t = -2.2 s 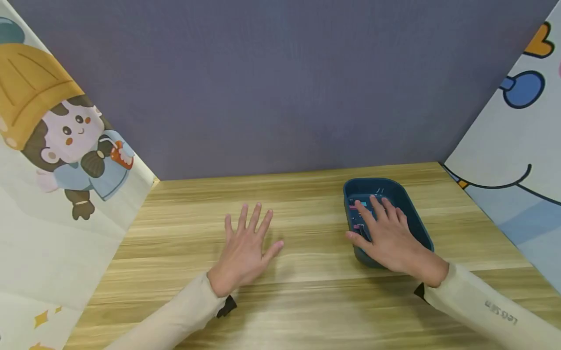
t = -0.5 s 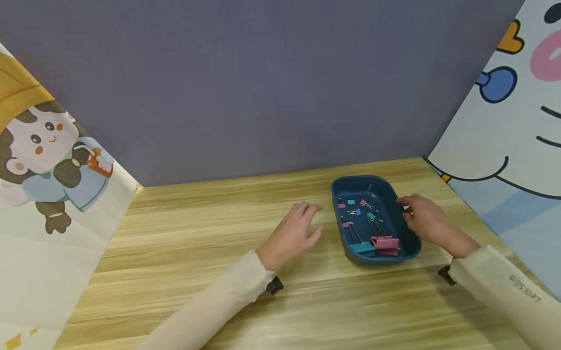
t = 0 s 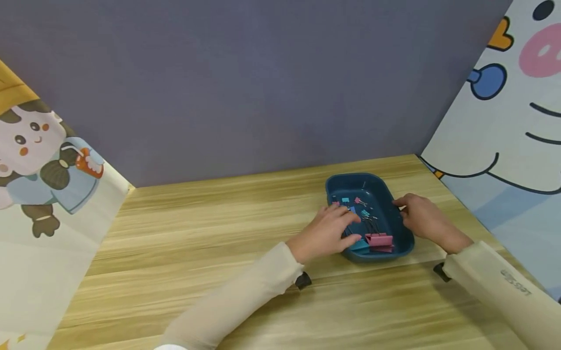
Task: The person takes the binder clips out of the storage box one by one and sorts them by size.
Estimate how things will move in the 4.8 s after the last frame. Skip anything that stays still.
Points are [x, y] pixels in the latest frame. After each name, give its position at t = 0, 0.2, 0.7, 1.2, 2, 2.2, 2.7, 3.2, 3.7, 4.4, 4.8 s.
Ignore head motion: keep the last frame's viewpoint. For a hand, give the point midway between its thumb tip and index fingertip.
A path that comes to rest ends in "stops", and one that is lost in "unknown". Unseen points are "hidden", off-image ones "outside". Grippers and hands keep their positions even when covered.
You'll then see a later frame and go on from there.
large pink binder clip: [380, 239] [380, 239] [382, 239] [383, 239] [370, 225] [357, 221] [318, 207] [279, 218] [257, 217] [247, 216] [250, 213]
left hand: [364, 232] [374, 235] [380, 241] [378, 242] [368, 229] [355, 223] [314, 212] [279, 221] [255, 220] [245, 219] [249, 217]

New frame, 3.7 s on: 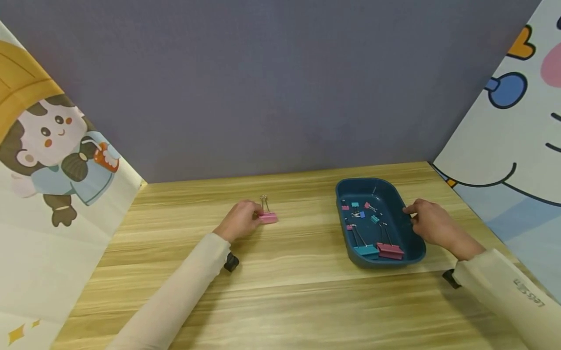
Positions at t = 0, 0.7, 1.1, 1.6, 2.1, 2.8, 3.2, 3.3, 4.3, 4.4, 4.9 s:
left hand: [265, 220] [254, 219] [259, 217] [266, 215] [274, 203] [310, 203] [330, 210] [338, 214] [392, 244] [393, 246] [395, 254]

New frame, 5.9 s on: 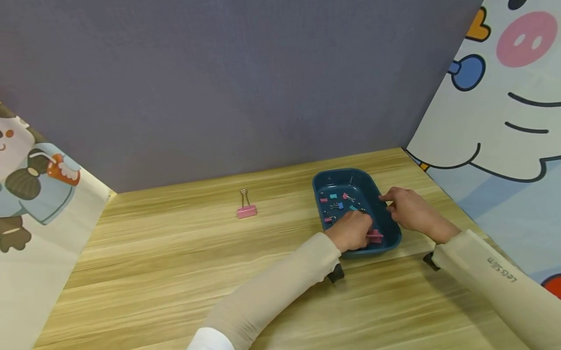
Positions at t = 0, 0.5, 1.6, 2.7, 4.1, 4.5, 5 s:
large pink binder clip: [374, 236] [371, 224] [315, 214] [270, 205] [263, 206] stops
left hand: [371, 241] [370, 230] [315, 218] [272, 208] [268, 205] [275, 201] [296, 206]

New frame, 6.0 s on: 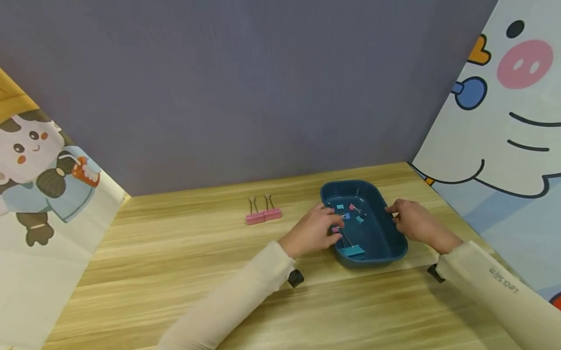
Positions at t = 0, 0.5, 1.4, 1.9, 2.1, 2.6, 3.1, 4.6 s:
large teal binder clip: [352, 251] [352, 251] [358, 249] [359, 247] [360, 245] [359, 232] [347, 224] [237, 214]
left hand: [346, 235] [356, 243] [357, 252] [356, 249] [358, 249] [363, 235] [349, 228] [238, 219]

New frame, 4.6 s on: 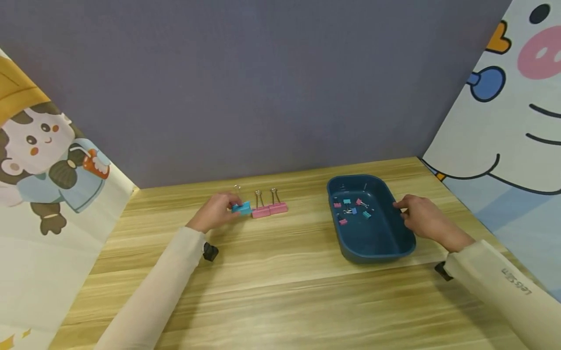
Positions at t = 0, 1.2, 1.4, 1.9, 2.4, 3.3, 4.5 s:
left hand: [243, 213] [251, 209] [260, 204] [295, 196] [324, 195] [374, 202] [383, 203]

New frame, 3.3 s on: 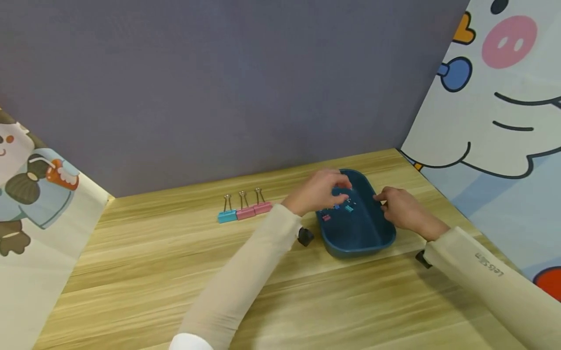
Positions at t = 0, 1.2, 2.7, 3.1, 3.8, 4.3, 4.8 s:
small teal binder clip: [349, 208] [349, 208] hidden hidden [362, 197] [344, 185] [297, 191]
left hand: [354, 196] [363, 197] [356, 212] [359, 215] [367, 197] [349, 184] [303, 192]

